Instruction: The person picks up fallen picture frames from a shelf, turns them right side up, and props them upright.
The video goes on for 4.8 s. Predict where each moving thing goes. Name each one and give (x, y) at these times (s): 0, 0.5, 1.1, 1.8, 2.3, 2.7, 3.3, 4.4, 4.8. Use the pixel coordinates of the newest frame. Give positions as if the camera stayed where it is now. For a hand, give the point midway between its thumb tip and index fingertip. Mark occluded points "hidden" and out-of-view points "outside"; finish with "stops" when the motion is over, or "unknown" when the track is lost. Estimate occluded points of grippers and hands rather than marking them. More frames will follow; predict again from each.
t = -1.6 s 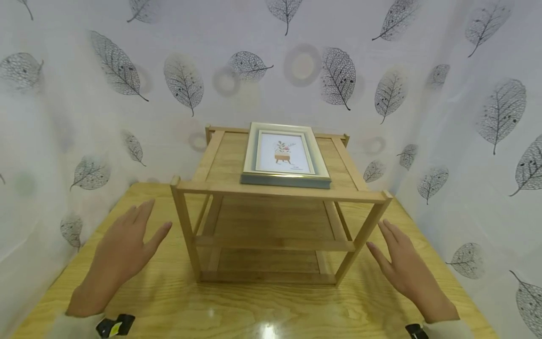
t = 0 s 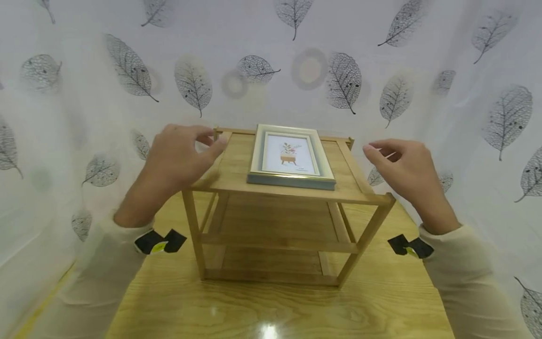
cream and blue picture frame: (290, 155) (290, 155) (290, 154) (290, 153) (290, 148) (292, 143) (292, 136) (294, 123) (294, 120)
left hand: (221, 138) (246, 148) (254, 162) (254, 160) (255, 156) (255, 155) (256, 146) stops
right hand: (366, 146) (330, 159) (324, 165) (324, 167) (329, 167) (327, 161) (328, 156) (330, 148) (330, 148)

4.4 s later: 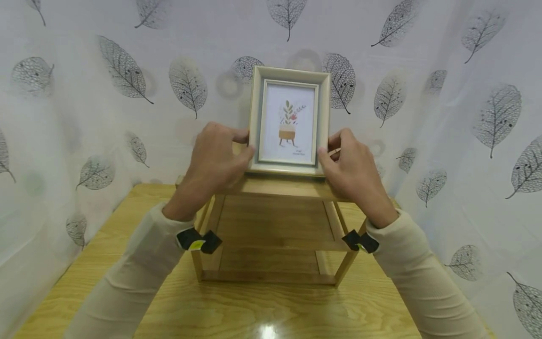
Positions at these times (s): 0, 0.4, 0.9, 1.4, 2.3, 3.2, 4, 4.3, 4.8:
left hand: (252, 142) (253, 143) (252, 141) (250, 136) (251, 141) (260, 148) (273, 151) (276, 152) (278, 152)
right hand: (325, 148) (325, 148) (324, 147) (324, 148) (323, 148) (304, 148) (286, 149) stops

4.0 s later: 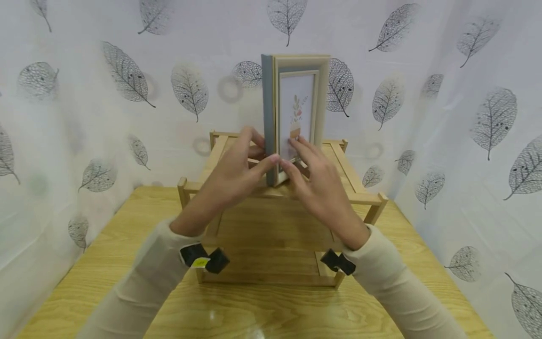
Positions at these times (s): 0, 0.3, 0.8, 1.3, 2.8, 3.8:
left hand: (272, 152) (276, 153) (277, 153) (282, 142) (279, 149) (259, 158)

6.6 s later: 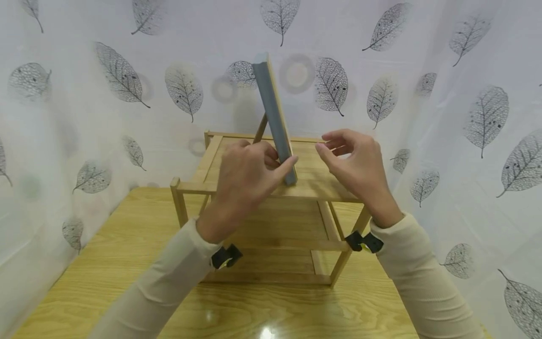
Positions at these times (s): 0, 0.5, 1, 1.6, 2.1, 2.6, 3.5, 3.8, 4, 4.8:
left hand: (288, 161) (286, 160) (280, 159) (271, 158) (267, 159) (259, 157) (249, 157) (246, 155) (245, 155) (243, 152)

